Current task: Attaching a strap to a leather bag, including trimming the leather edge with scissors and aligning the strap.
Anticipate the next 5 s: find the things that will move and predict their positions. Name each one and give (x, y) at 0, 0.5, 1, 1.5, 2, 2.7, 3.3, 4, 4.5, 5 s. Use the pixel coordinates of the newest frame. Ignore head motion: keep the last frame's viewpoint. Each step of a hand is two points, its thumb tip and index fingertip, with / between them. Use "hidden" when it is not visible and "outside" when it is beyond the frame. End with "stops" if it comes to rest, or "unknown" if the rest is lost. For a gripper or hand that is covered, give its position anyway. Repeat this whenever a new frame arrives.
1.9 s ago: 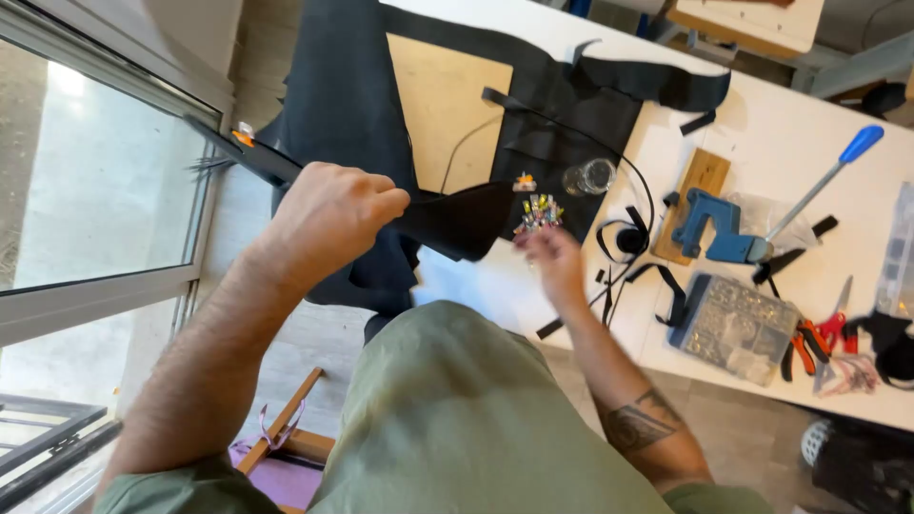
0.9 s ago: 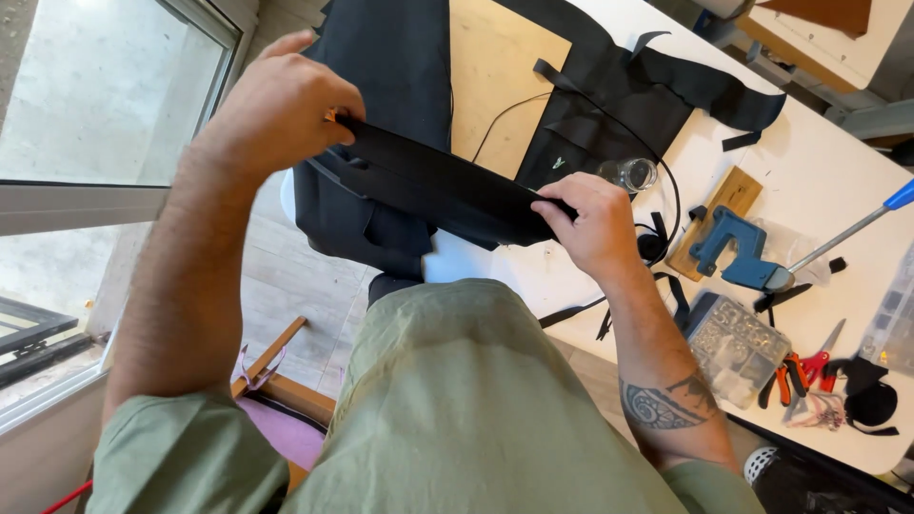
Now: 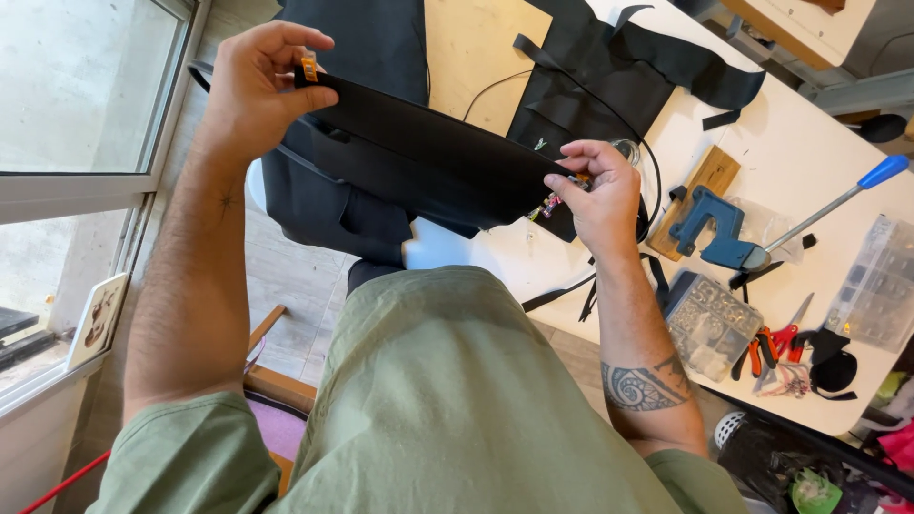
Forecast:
black leather bag with straps: (426, 157) (398, 168) (353, 127) (397, 136) (393, 135) (400, 132) (406, 169) stops
left hand: (340, 95)/(331, 47) (273, 102)/(246, 48) (380, 1)/outside (526, 161)/(539, 148) (506, 162)/(525, 152) (508, 226)/(527, 187) (431, 249)/(432, 228) (393, 351)/(403, 350) outside outside
right hand: (545, 175)/(560, 150) (526, 216)/(532, 198) (414, 256)/(436, 257) (451, 272)/(461, 281) (449, 266)/(458, 273) (524, 314)/(524, 312) (615, 330)/(609, 334) (577, 273)/(578, 282) (459, 387)/(465, 386) (439, 445)/(451, 439)

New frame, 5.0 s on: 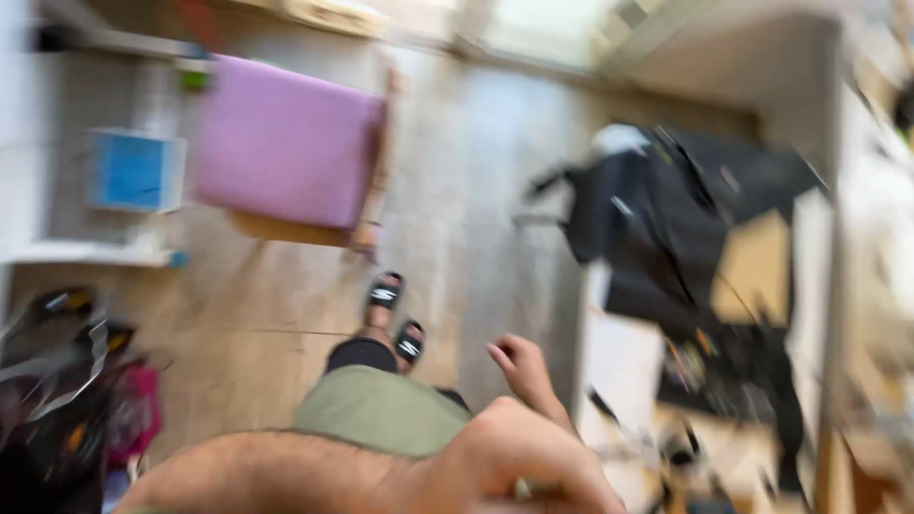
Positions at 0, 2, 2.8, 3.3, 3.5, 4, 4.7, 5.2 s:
blue-handled scissors: hidden outside (568, 328) (618, 452) (635, 467) (689, 426) (753, 360) (809, 436)
left hand: outside/(607, 504) outside (481, 409)/(495, 384) outside outside (682, 488)/(667, 488) (733, 352)/(736, 342) (788, 403)/(784, 397)
right hand: (490, 347)/(497, 357) (301, 309)/(308, 311) (527, 376)/(543, 341) (558, 480)/(577, 445) (580, 494)/(599, 461) (619, 457)/(620, 449) (784, 376)/(793, 388) (812, 451)/(814, 459)

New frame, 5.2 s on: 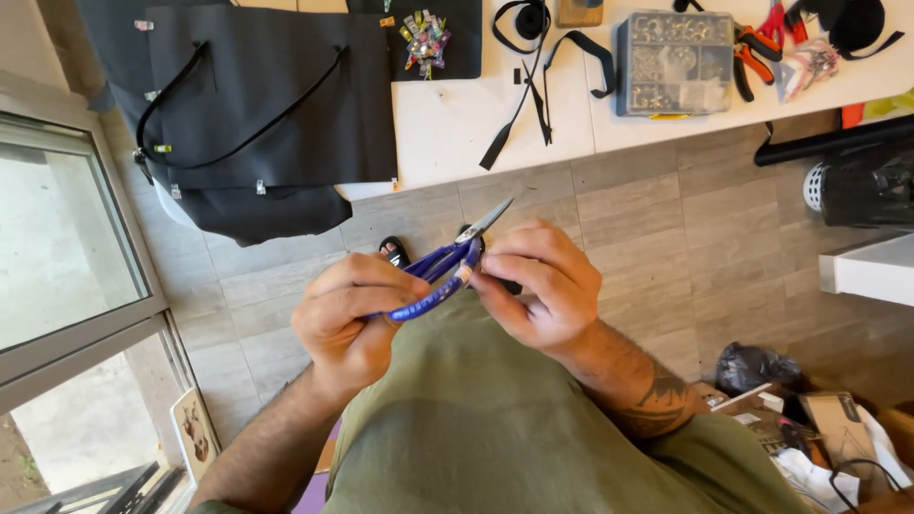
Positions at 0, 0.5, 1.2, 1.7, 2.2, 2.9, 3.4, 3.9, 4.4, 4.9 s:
blue-handled scissors: (454, 257) (496, 272) (559, 264) (542, 258) (424, 249) (318, 252) (330, 240) (297, 259) (372, 205) (399, 192)
left hand: (423, 295)/(417, 308) (497, 276)/(488, 268) (553, 239)/(551, 213) (544, 244)/(544, 211) (414, 246)/(400, 233) (323, 258)/(309, 251) (332, 238)/(317, 235) (311, 252)/(294, 246) (376, 193)/(367, 190) (400, 190)/(400, 185)
right hand: (471, 273)/(480, 259) (552, 282)/(540, 282) (594, 258)/(578, 279) (584, 248)/(575, 255) (504, 62)/(525, 72) (393, 236)/(420, 237) (426, 218)/(433, 212) (426, 221)/(447, 225) (520, 203)/(520, 222) (491, 195)/(491, 196)

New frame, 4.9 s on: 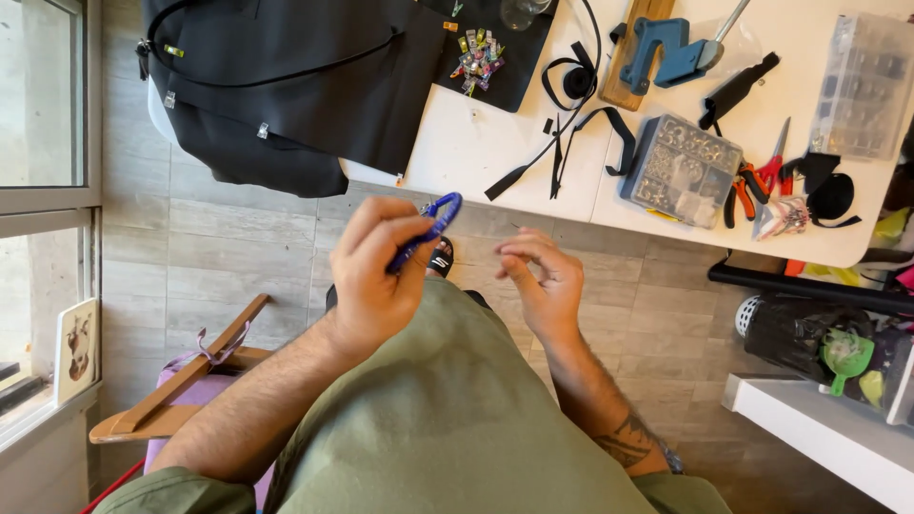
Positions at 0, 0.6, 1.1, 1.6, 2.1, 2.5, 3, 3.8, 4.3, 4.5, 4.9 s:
black leather bag with straps: (293, 74) (293, 74) (293, 74) (293, 74) (293, 74) (312, 96) (310, 90) (329, 59) (336, 57) (334, 52) (331, 46)
blue-handled scissors: (428, 231) (488, 225) (421, 255) (441, 258) (450, 267) (467, 237) (459, 218) (439, 221) (429, 197) (426, 183) (418, 167)
left hand: (431, 229)/(433, 226) (477, 305)/(474, 306) (429, 267)/(431, 258) (449, 248)/(436, 264) (410, 215)/(398, 225) (308, 137)/(293, 149) (298, 147)/(297, 155) (403, 149)/(408, 156) (411, 145)/(409, 152) (412, 143)/(404, 147) (410, 138)/(401, 145)
right hand: (502, 255)/(501, 253) (487, 262)/(469, 239) (422, 276)/(435, 252) (440, 294)/(449, 275) (441, 297)/(438, 274) (451, 264)/(455, 242) (438, 239)/(445, 220) (421, 239)/(429, 227) (405, 211)/(420, 194) (408, 188)/(414, 188) (410, 163)/(403, 172)

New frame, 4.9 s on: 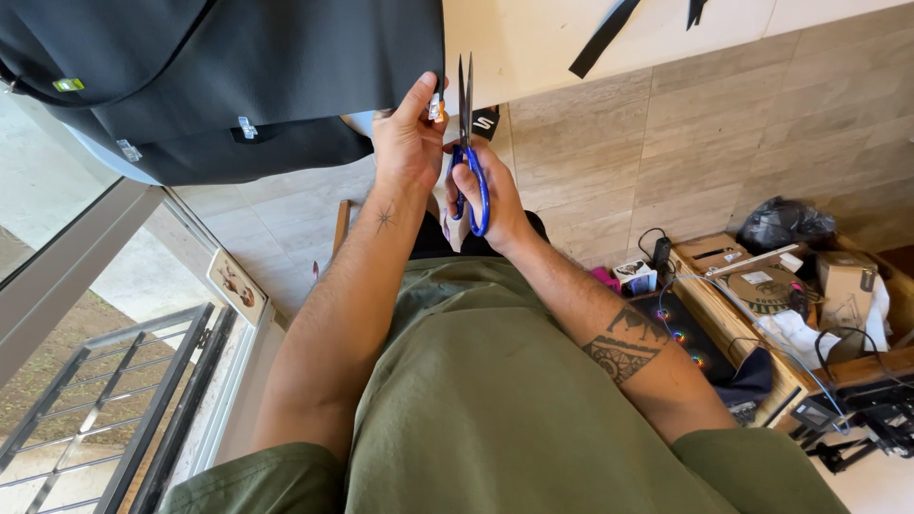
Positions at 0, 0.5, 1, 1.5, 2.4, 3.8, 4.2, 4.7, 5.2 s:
black leather bag with straps: (243, 60) (243, 70) (253, 77) (258, 75) (256, 78) outside outside outside outside
blue-handled scissors: (466, 150) (458, 147) (457, 147) (456, 145) (454, 145) (453, 122) stops
left hand: (432, 76)/(424, 90) (441, 76)/(420, 89) (440, 76)/(419, 115) (441, 75)/(423, 115) (441, 77)/(422, 113) (429, 65)/(416, 74) (431, 68)/(418, 72) (433, 72)/(417, 68) (427, 63)/(411, 51)
right hand: (455, 167)/(445, 154) (441, 158)/(437, 161) (440, 156)/(445, 184) (440, 152)/(445, 183) (438, 149)/(447, 178) (430, 122)/(437, 164) (433, 118)/(436, 156) stops

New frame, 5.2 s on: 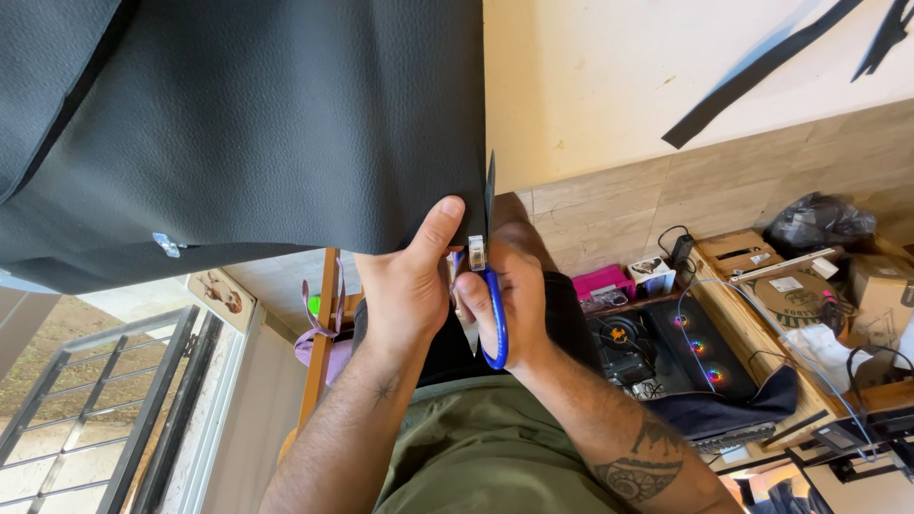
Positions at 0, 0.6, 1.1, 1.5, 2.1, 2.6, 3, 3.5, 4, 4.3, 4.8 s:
black leather bag with straps: (243, 121) (244, 118) (242, 118) (238, 119) (241, 119) (249, 105) (249, 96) stops
blue-handled scissors: (488, 264) (485, 262) (488, 247) (488, 241) (488, 241) (485, 238) (492, 217) (491, 221) (501, 195) (496, 202) (500, 187)
left hand: (456, 187)/(429, 169) (456, 193)/(428, 177) (435, 217)/(434, 229) (445, 223)/(455, 256) (429, 220)/(436, 249) (424, 223)/(428, 244) (430, 227)/(437, 247) (428, 230)/(437, 260) (435, 235)/(437, 269) (435, 239)/(428, 259) (436, 246)/(428, 266)
right hand: (454, 271)/(465, 306) (452, 266)/(467, 313) (463, 263)/(455, 309) (458, 262)/(457, 298) (457, 260)/(466, 292) (460, 254)/(460, 294) (471, 239)/(461, 270) (460, 237)/(475, 274) (474, 205)/(450, 219) (483, 219)/(450, 216) (490, 209)/(451, 204)

